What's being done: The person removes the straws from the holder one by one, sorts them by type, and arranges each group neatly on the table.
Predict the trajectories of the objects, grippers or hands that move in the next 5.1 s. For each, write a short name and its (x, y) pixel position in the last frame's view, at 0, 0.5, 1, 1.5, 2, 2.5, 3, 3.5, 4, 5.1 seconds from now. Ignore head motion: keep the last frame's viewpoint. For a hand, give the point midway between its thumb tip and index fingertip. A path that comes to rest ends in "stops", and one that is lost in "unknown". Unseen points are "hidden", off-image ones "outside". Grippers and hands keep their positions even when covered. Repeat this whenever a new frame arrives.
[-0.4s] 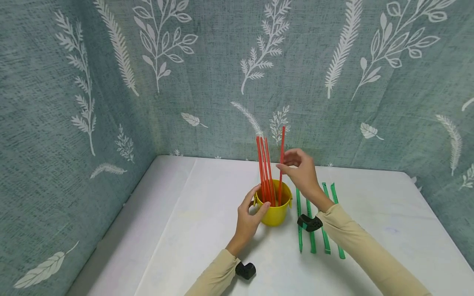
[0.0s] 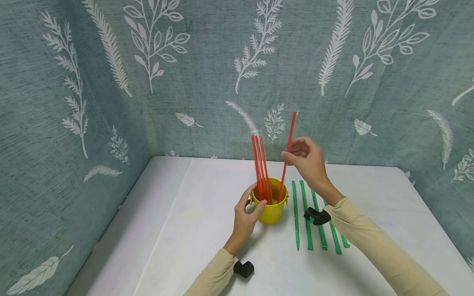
red wrapped straw: (287, 156) (300, 149) (314, 152) (325, 160) (329, 168) (339, 177) (346, 189) (348, 201) (346, 211) (338, 213)
right hand: (281, 149) (295, 137) (309, 140) (320, 147) (326, 154) (335, 162) (338, 172) (338, 183) (335, 191) (331, 196)

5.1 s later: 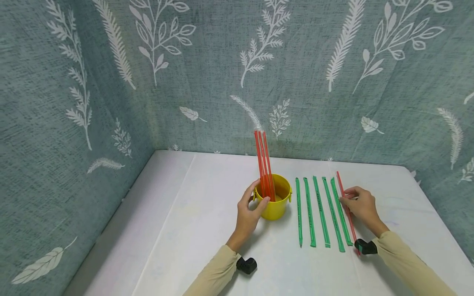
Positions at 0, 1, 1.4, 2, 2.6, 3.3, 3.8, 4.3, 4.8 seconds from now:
red wrapped straw: (270, 166) (270, 166) (270, 166) (270, 166) (270, 166) (270, 166) (270, 166) (270, 166) (279, 158)
right hand: (336, 194) (336, 191) (328, 181) (316, 168) (300, 161) (277, 157) (266, 157) (264, 158) (273, 146)

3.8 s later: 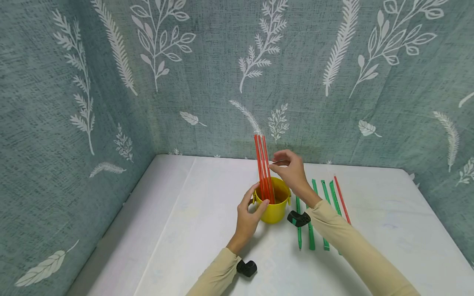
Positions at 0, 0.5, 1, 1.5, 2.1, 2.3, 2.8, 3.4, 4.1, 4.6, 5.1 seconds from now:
red wrapped straw: (269, 169) (269, 169) (277, 161) (293, 149) (322, 151) (329, 158) (340, 170) (345, 185) (353, 198) (357, 207) (357, 213)
right hand: (265, 160) (262, 161) (271, 149) (289, 134) (318, 136) (324, 142) (335, 154) (341, 165) (345, 177) (346, 184) (346, 191)

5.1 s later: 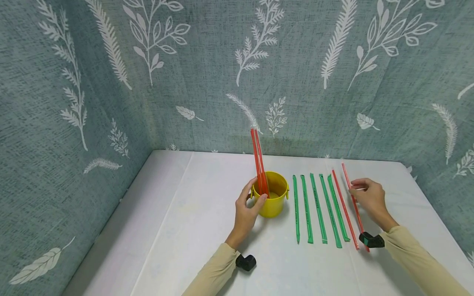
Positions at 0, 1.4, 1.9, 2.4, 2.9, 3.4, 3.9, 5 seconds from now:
right hand: (344, 185) (345, 185) (342, 175) (330, 170) (318, 166) (300, 163) (280, 159) (252, 160)

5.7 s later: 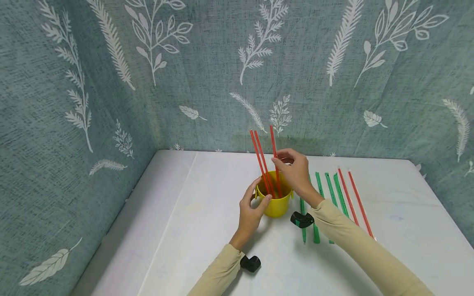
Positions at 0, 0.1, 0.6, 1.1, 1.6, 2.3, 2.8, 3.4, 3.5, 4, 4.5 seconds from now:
red wrapped straw: (276, 162) (278, 162) (288, 157) (300, 155) (308, 155) (325, 146) (336, 141) (359, 145) (362, 146) (375, 158) (377, 172)
right hand: (267, 156) (269, 156) (282, 151) (295, 148) (305, 147) (323, 139) (334, 135) (355, 138) (358, 139) (370, 147) (368, 156)

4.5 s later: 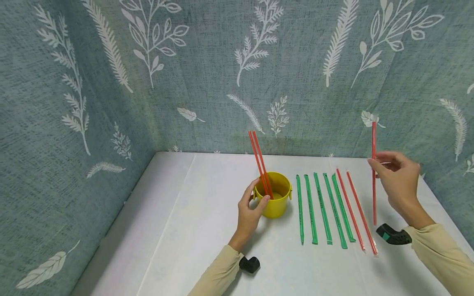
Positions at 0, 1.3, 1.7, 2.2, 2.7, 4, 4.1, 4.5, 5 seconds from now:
red wrapped straw: (374, 173) (381, 200) (379, 208) (371, 214) (372, 214) (376, 218) stops
right hand: (364, 157) (363, 178) (360, 186) (361, 194) (360, 195) (337, 175) (333, 174) (316, 171) (299, 167)

